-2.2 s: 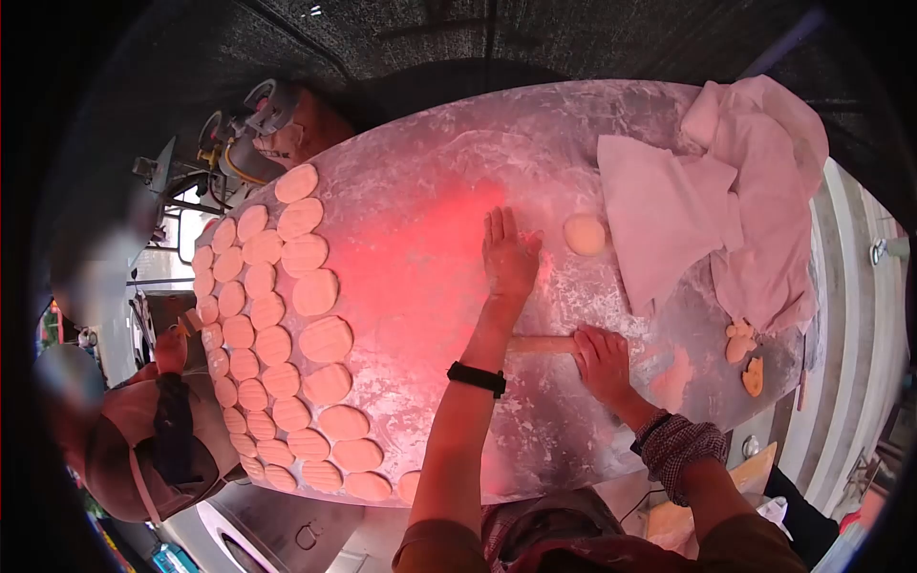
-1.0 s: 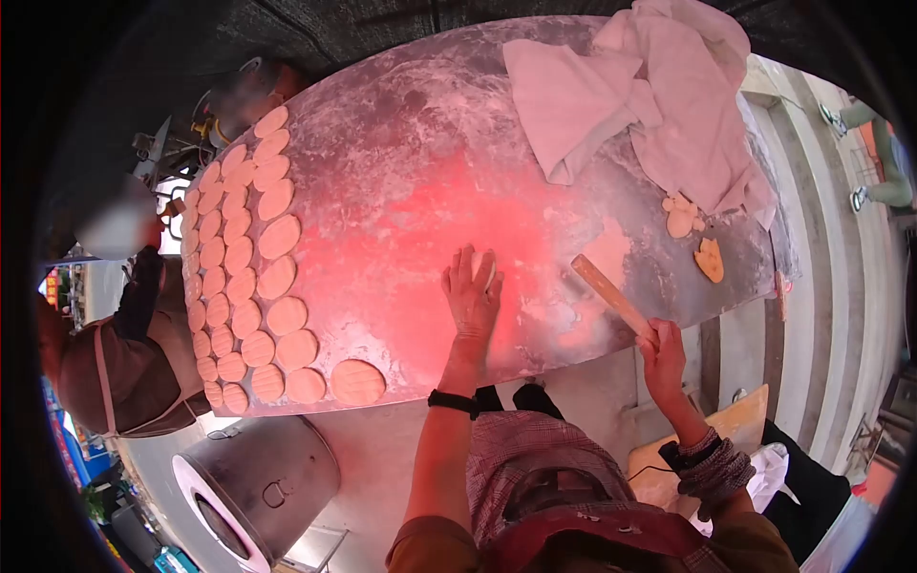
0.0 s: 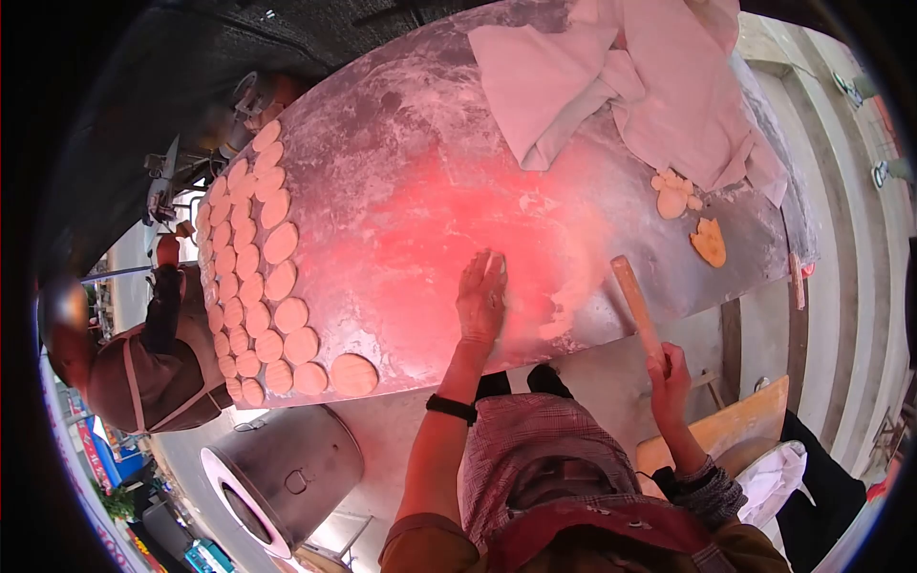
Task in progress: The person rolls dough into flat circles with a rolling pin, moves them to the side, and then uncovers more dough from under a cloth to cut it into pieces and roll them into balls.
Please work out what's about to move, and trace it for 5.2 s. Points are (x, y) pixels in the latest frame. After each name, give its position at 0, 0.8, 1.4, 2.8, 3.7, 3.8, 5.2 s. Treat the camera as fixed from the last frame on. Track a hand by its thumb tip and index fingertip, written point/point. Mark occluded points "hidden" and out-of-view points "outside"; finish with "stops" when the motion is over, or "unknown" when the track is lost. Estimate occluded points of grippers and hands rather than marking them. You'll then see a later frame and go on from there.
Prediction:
wooden rolling pin: (639, 312) (418, 280) (427, 308) (379, 248) (492, 337) (495, 334) (413, 214)
single portion of flatbread dough: (493, 272) (398, 270) (408, 289) (388, 271) (331, 338) (334, 336) (340, 338)
left hand: (486, 270)/(479, 249) (357, 276)/(344, 266) (407, 308)/(384, 289) (354, 225)/(329, 210) (344, 312)/(316, 317) (350, 310)/(322, 314) (447, 255)/(413, 240)
right hand: (650, 360)/(658, 349) (458, 285)/(455, 263) (449, 321)/(432, 296) (397, 229)/(386, 191) (542, 360)/(530, 336) (541, 364)/(533, 340) (669, 194)/(691, 176)

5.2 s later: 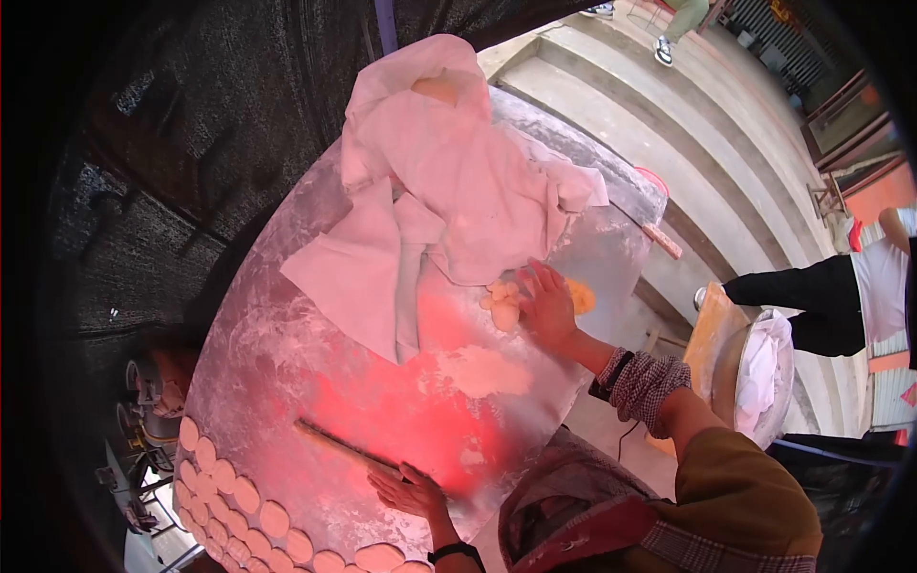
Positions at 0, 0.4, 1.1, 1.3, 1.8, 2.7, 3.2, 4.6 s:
wooden rolling pin: (355, 453) (358, 444) (381, 452) (375, 445) (354, 442) (344, 438) (292, 257) (258, 267)
golden flatbread piece: (579, 297) (571, 288) (685, 413) (686, 410) (704, 368) hidden hidden hidden
large pale cloth: (461, 165) (461, 165) (461, 165) (461, 165) (464, 181) (439, 144) stops
steel cleaver: (635, 218) (635, 218) (635, 218) (635, 218) (635, 218) (635, 218) (635, 218) (604, 253)
left hand: (402, 464)/(371, 469) (402, 461)/(370, 467) (405, 463)/(370, 464) (406, 462)/(373, 465) (393, 453)/(371, 469) (386, 452)/(369, 467) (302, 310)/(288, 305) (269, 306)/(249, 304)
right hand: (518, 300)/(524, 268) (570, 304)/(576, 273) (680, 415)/(681, 413) (688, 413)/(688, 411) (556, 231)/(553, 233) (534, 201)/(521, 184) (625, 222)/(615, 215) (644, 246)/(632, 242)

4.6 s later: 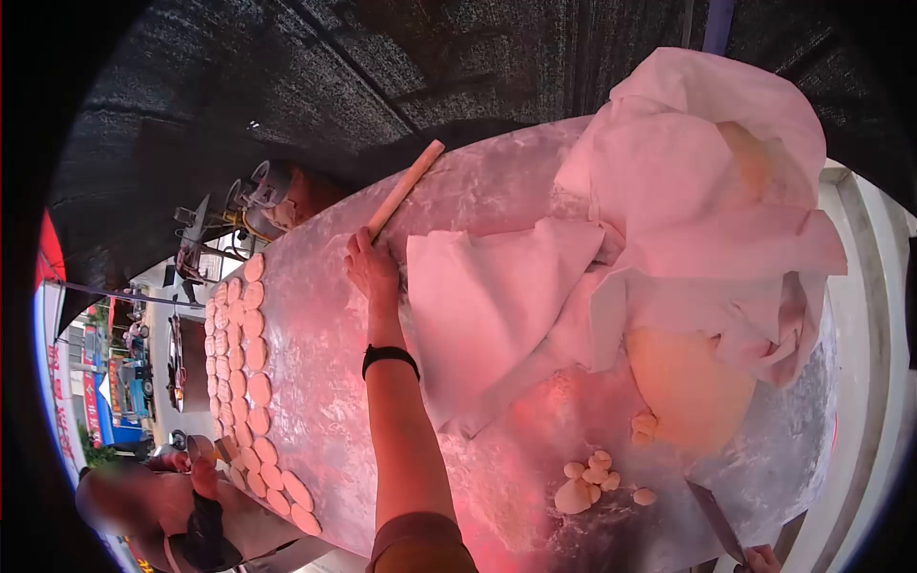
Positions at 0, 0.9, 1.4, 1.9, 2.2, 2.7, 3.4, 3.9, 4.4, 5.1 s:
wooden rolling pin: (401, 195) (421, 239) stops
steel cleaver: (719, 523) (708, 401) (706, 408) (699, 371) (699, 344) (718, 388) (783, 461) stops
large slab of dough: (691, 387) (691, 387) (691, 387) (691, 387) (691, 387) (691, 387) (687, 454) (691, 490) (418, 474) (419, 491)
cluster of small dough scraps: (586, 481) (586, 481) (586, 481) (586, 481) (586, 481) (586, 481) (586, 481) (586, 481) (551, 483) hidden
left hand: (382, 245)/(363, 227) (425, 267)/(402, 240) (401, 254)/(397, 248) (679, 372)/(681, 350) (676, 367)/(677, 345) (682, 396)/(688, 383) (681, 441)/(668, 423) (657, 479)/(656, 459) (354, 487)/(389, 472) (355, 441)/(376, 438)
right hand: (744, 564)/(743, 551) (793, 441)/(795, 425) (790, 436)/(790, 410) (766, 390)/(760, 381) (752, 372)/(750, 359) (767, 423)/(764, 412) (750, 466)/(765, 441) (737, 481)/(714, 464) (531, 497)/(555, 473) (382, 501)/(384, 485)

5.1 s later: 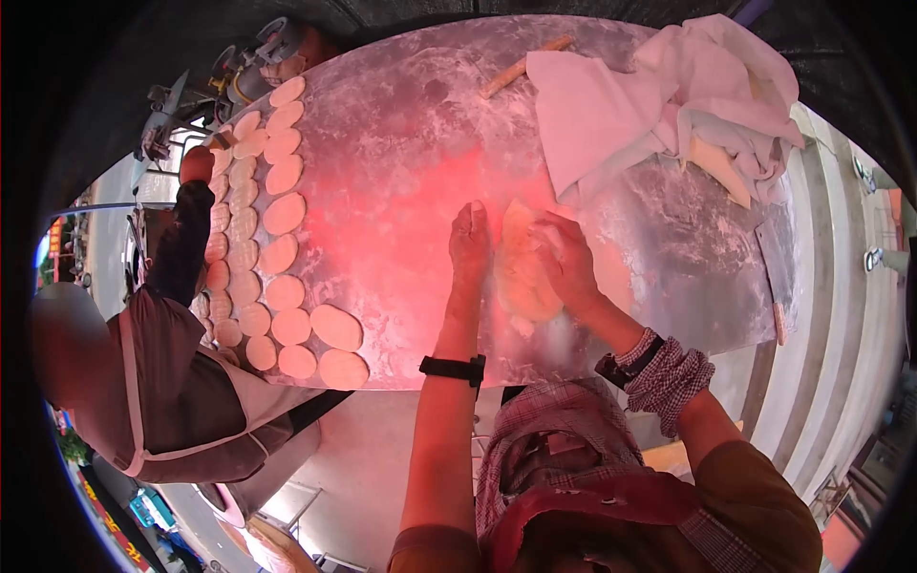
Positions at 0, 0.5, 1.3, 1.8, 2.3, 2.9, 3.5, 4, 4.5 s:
large slab of dough: (526, 266) (510, 280) (494, 287) (495, 264) (487, 238) (508, 287) (510, 273) (499, 292) (497, 263)
left hand: (478, 205)/(485, 212) (486, 227)/(481, 225) (484, 240)/(477, 237) (517, 288)/(512, 248) (483, 220)/(455, 211) (486, 220)/(485, 221) (481, 215)/(473, 225) (479, 253)/(470, 246) (457, 210)/(460, 224)
right hand: (537, 244)/(536, 229) (495, 242)/(492, 226) (493, 243)/(494, 231) (584, 314)/(596, 281) (575, 278)/(579, 249) (525, 220)/(509, 227) (503, 216)/(507, 213) (482, 255)/(488, 245) (474, 201)/(484, 204)

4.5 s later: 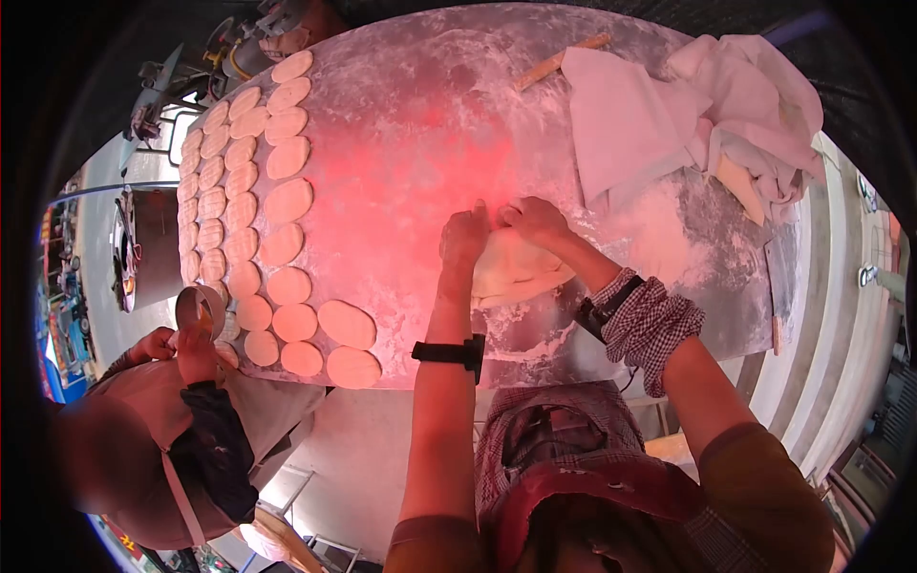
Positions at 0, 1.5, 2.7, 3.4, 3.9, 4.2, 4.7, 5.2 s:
large slab of dough: (519, 264) (521, 308) (504, 299) (492, 270) (500, 327) (486, 306) (490, 315) (481, 301)
left hand: (485, 210)/(485, 224) (511, 315)/(495, 290) (528, 309)/(508, 279) (506, 270)/(490, 243) (553, 345)/(532, 308) (545, 308)/(534, 270) (549, 304)/(550, 288) (544, 293)/(527, 266)
right hand: (505, 203)/(514, 207) (516, 322)/(514, 302) (552, 311)/(547, 281) (570, 312)/(562, 290) (560, 327)/(556, 301) (555, 265)/(550, 257) (554, 275)/(550, 286) (536, 244)/(535, 233)

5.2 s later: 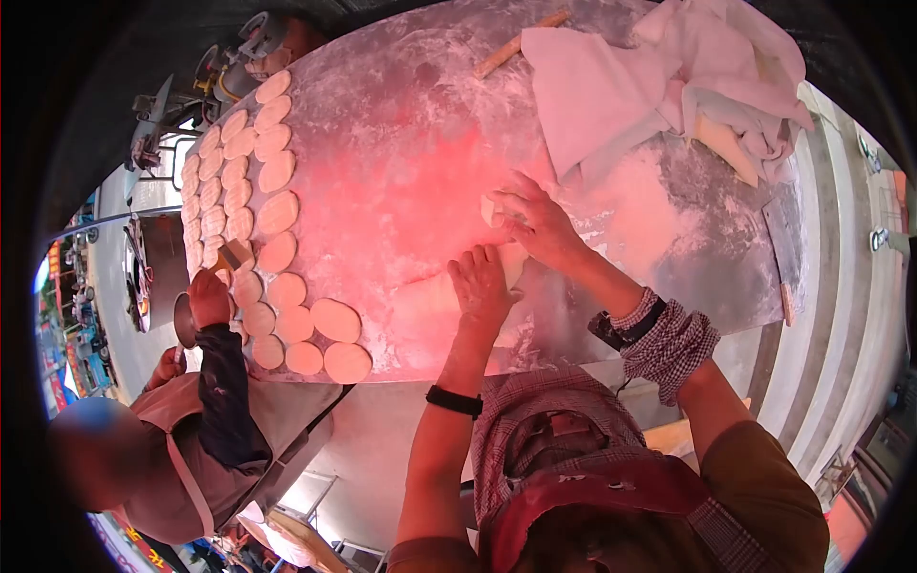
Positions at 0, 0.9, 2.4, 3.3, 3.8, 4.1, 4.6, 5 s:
large slab of dough: (458, 286) (459, 290) (473, 303) (484, 306) (487, 313) (496, 313) (486, 312) (506, 316)
small dough lump: (496, 209) (488, 139) stops
small dough lump: hidden hidden hidden (556, 288) (580, 226) stops
small dough lump: hidden hidden hidden hidden hidden hidden (527, 374) (457, 264)
left hand: (522, 274)/(501, 247) (512, 290)/(490, 258) (519, 308)/(493, 270) (522, 294)/(515, 280) (511, 318)/(498, 294) (523, 317)/(510, 293) (514, 293)/(506, 285) (519, 327)/(503, 299)
right hand: (498, 222)/(498, 212) (517, 225)/(516, 217) (545, 253)/(545, 235) (530, 270)/(534, 279) (522, 267)/(520, 256) (522, 278)/(515, 286) (488, 351)/(496, 358) (506, 288)/(504, 291)

